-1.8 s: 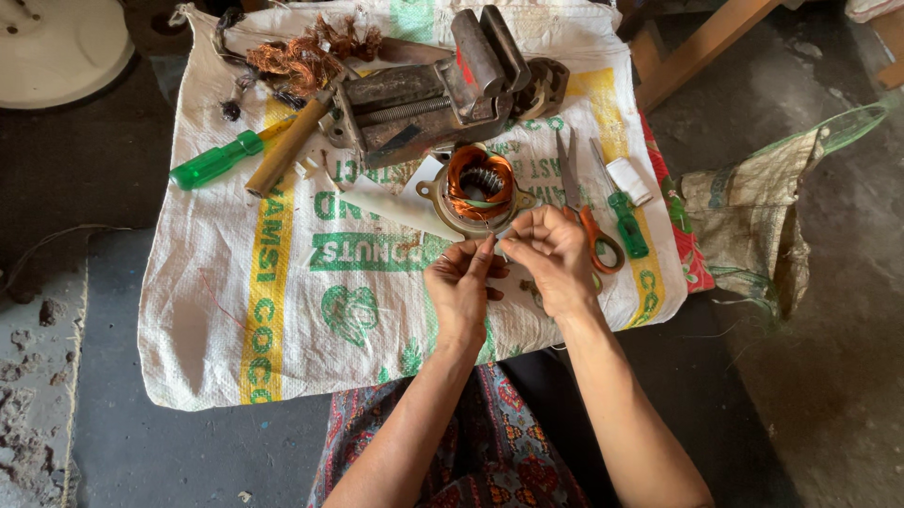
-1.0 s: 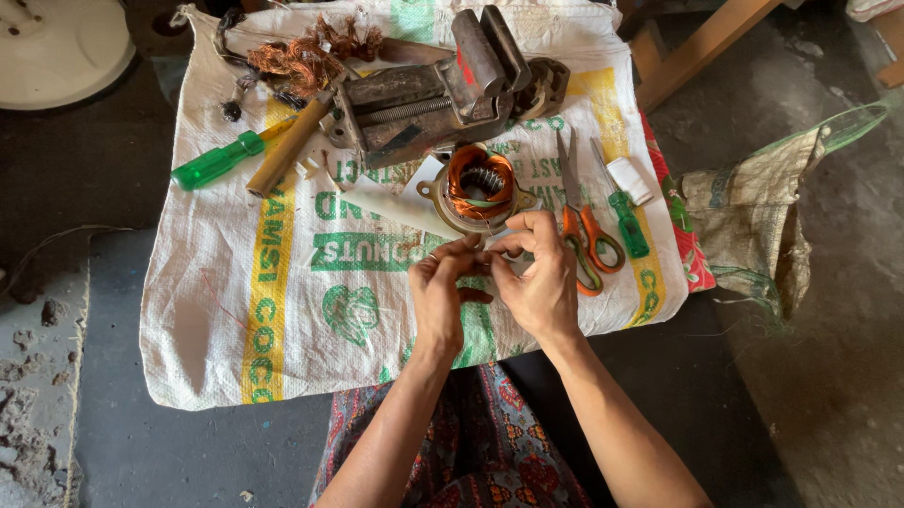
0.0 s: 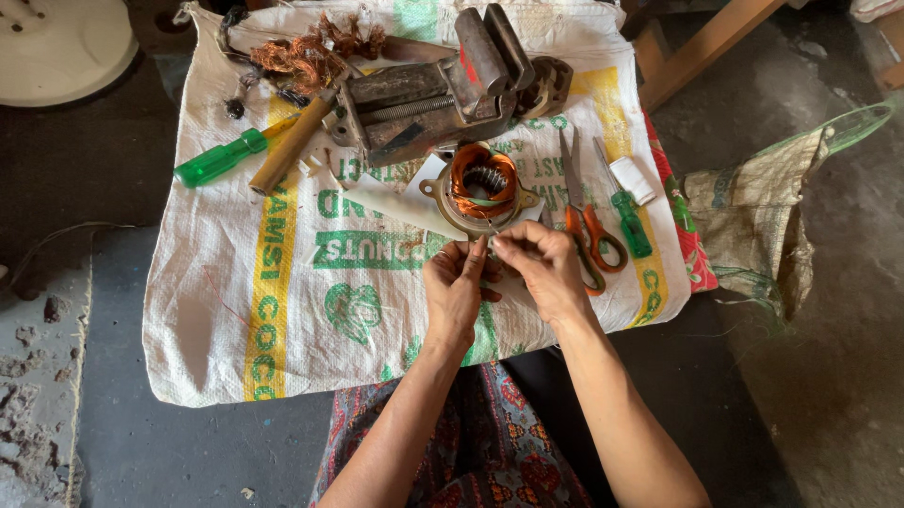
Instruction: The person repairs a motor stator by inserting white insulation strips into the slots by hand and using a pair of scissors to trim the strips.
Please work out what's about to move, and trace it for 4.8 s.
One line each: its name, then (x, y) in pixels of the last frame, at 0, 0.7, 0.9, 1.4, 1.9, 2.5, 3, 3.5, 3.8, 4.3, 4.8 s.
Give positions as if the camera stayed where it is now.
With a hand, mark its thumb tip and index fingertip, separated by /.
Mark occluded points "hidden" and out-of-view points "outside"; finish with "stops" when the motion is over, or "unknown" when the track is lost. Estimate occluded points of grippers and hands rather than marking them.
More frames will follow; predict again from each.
flat steel knife: hidden hidden (546, 226) (546, 226) (546, 226) (544, 238) (541, 239) (557, 231) (499, 235) (484, 249) (534, 223)
left hand: (481, 239)/(490, 250) (498, 261)/(507, 260) (467, 249)/(480, 241) (488, 242)/(481, 233) (484, 243)/(487, 241) (477, 266)/(480, 242) (477, 263)/(482, 240) (478, 266)/(480, 240) (476, 271)/(475, 236) (473, 268)/(474, 233) (455, 254)/(473, 251)
right hand: (495, 246)/(496, 238) (484, 245)/(488, 234) (500, 248)/(495, 236) (517, 252)/(511, 241) (495, 270)/(488, 264) (541, 257)/(558, 228) (529, 248)/(551, 218) (554, 242)/(561, 238) (504, 238)/(502, 227) (496, 250)/(490, 243) (536, 225)/(540, 220)

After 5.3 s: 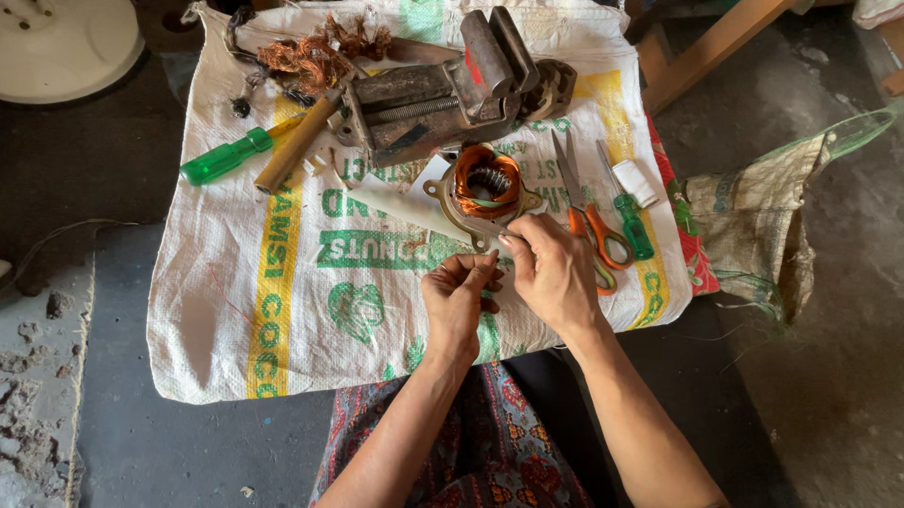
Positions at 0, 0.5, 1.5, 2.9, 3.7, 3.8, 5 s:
flat steel knife: (511, 236) (498, 251) (502, 250) (502, 241) (501, 241) (502, 248) (518, 253)
right hand: (510, 235)/(514, 233) (503, 253)/(508, 250) (506, 251)/(503, 247) (505, 245)/(501, 240) (503, 241)/(500, 238) (503, 248)/(502, 243) (524, 255)/(520, 248)

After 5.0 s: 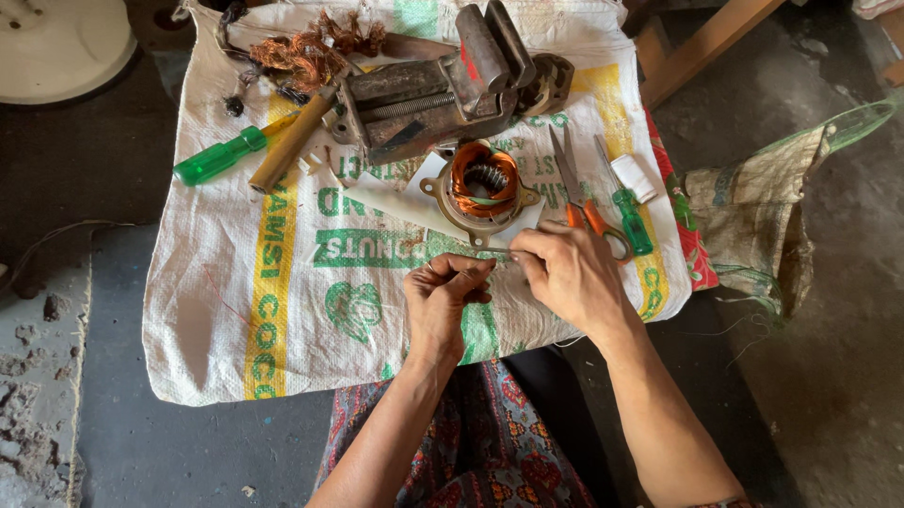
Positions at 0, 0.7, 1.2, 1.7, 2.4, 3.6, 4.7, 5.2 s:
flat steel knife: (514, 253) (520, 254) (525, 242) (527, 243) (536, 245) (540, 243) (545, 246) (594, 232)
left hand: (483, 266)/(484, 267) (480, 266)/(484, 263) (483, 267)/(485, 265) (480, 268)/(485, 265) (482, 267)/(486, 266) (479, 268)/(485, 265) (480, 268)/(485, 266) (515, 269)/(500, 239)
right hand: (520, 254)/(516, 248) (524, 259)/(521, 248) (516, 240)/(514, 234) (522, 241)/(519, 235) (515, 245)/(518, 239) (514, 242)/(517, 234) (519, 245)/(517, 235) (575, 235)/(580, 227)

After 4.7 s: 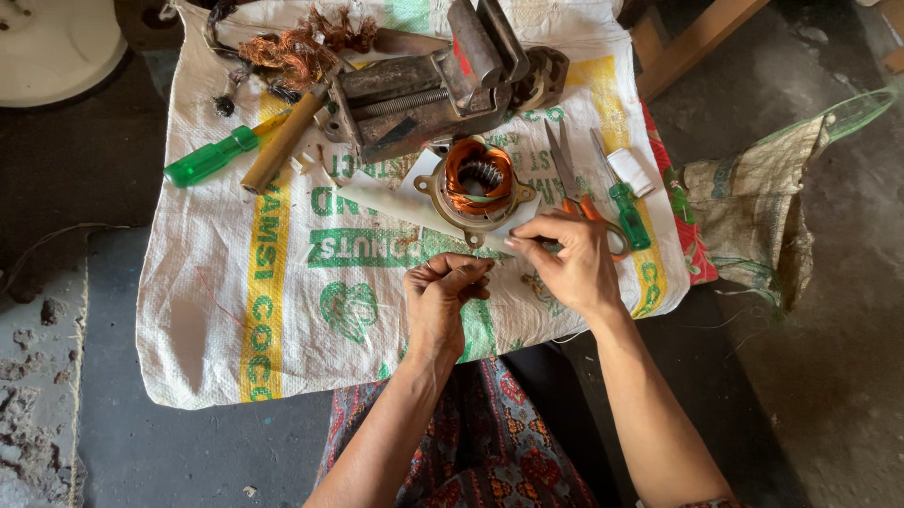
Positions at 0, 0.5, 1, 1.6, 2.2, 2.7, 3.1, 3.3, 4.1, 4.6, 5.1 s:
flat steel knife: (540, 243) (590, 228) (573, 229) (550, 239) (547, 229) (546, 230) (552, 229) (547, 225) (523, 233) stops
left hand: (475, 266)/(480, 264) (510, 267)/(494, 236) (504, 219)/(513, 223) (497, 239)/(498, 245) (498, 240)/(498, 249) (497, 239)/(495, 252) (495, 239)/(494, 250) stops
right hand: (514, 242)/(511, 232) (570, 231)/(575, 223) (562, 234)/(567, 230) (531, 242)/(533, 232) (527, 233)/(527, 221) (528, 235)/(528, 224) (539, 240)/(541, 221) (531, 239)/(540, 217) (521, 232)/(518, 225) stops

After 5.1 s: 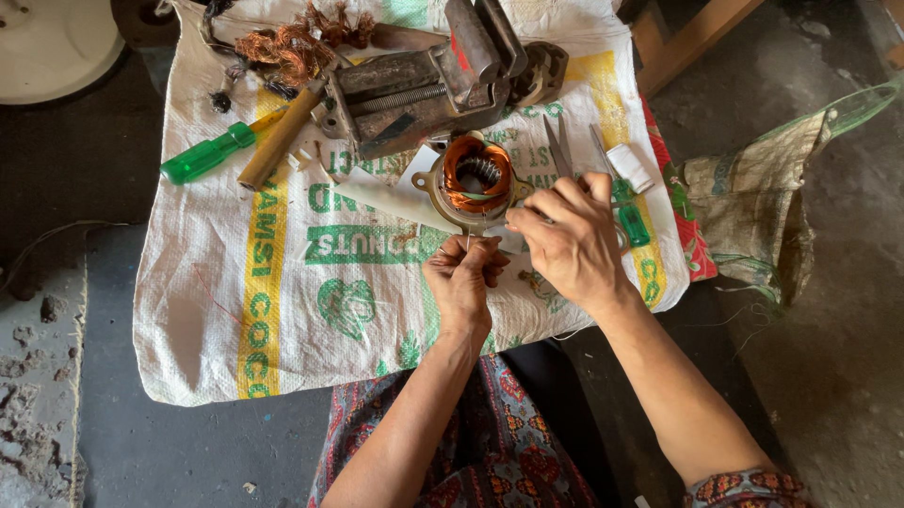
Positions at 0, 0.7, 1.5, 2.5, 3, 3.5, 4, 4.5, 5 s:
flat steel knife: (520, 224) (515, 221) (528, 209) (519, 220) (521, 240) (527, 212) (517, 222) (518, 241) (578, 192)
left hand: (488, 239)/(490, 249) (488, 240)/(490, 247) (495, 243)/(492, 245) (421, 240)/(486, 221) (424, 252)/(492, 232) (410, 243)/(479, 221) (416, 242)/(487, 224) (420, 253)/(491, 233) (425, 253)/(455, 243)
right hand: (514, 221)/(512, 215) (515, 217)/(511, 215) (522, 210)/(527, 203) (514, 221)/(512, 212) (521, 239)/(515, 228) (516, 210)/(526, 204) (514, 225)/(514, 218) (517, 240)/(516, 234) (574, 190)/(579, 184)

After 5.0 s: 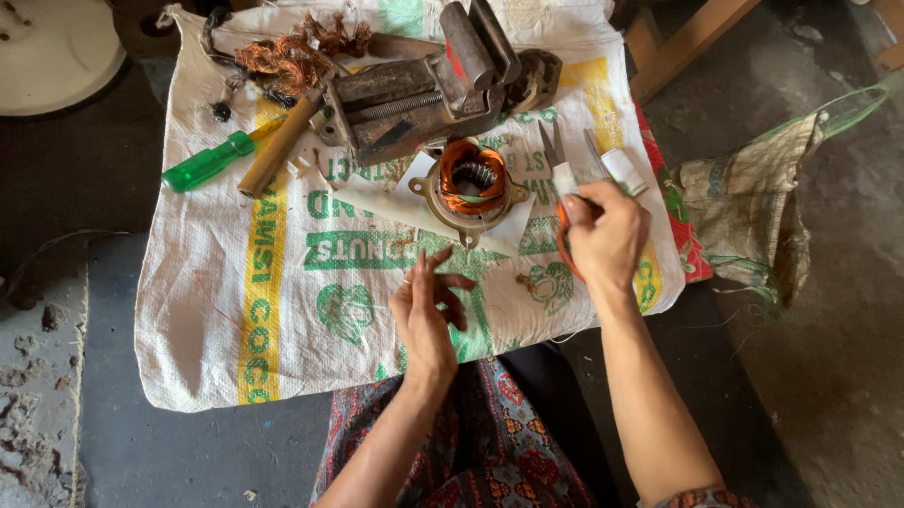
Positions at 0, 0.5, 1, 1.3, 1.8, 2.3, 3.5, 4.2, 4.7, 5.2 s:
flat steel knife: (573, 198) (567, 226) stops
left hand: (421, 259)/(451, 249) (461, 228)/(470, 206) (474, 227)/(476, 213) (477, 228)/(477, 208) (478, 227)/(481, 206) (475, 226)/(480, 208) (474, 224)/(477, 214) stops
right hand: (569, 195)/(575, 189) (474, 262)/(507, 244) (489, 239)/(492, 246) (500, 232)/(501, 240) (492, 237)/(495, 238) (501, 230)/(503, 223) (499, 220)/(498, 223) (511, 227)/(513, 204) (493, 234)/(496, 219) (498, 219)/(499, 229)

